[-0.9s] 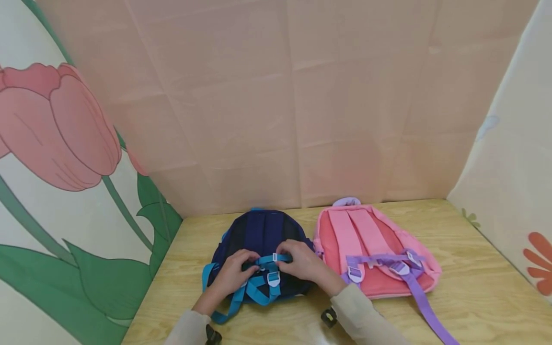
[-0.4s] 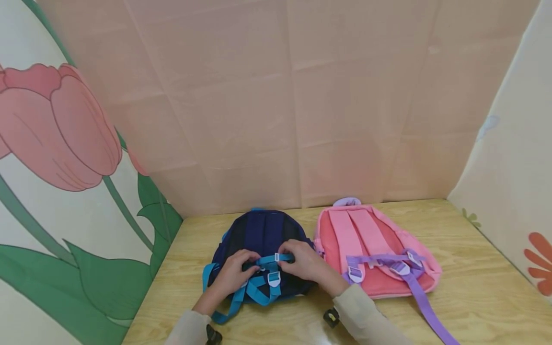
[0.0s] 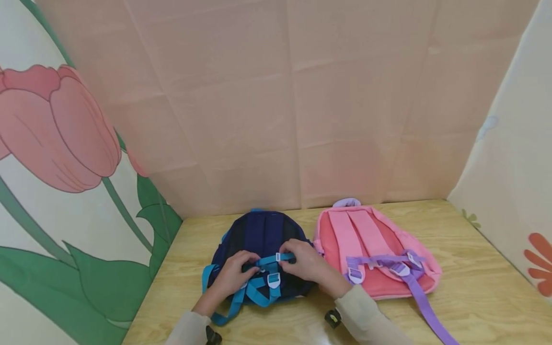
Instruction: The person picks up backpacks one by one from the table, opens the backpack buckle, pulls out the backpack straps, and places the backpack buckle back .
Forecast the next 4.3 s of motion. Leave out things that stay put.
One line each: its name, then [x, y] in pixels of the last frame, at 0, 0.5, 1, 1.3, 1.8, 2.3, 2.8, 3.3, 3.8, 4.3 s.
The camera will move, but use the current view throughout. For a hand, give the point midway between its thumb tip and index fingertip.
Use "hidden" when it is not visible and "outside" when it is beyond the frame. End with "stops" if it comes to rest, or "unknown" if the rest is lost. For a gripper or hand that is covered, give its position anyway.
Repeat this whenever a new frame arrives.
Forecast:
right hand: [290, 260] [292, 261] [294, 261] [296, 261] [298, 261] [300, 261] [302, 262] [303, 262] [306, 263] [308, 263]

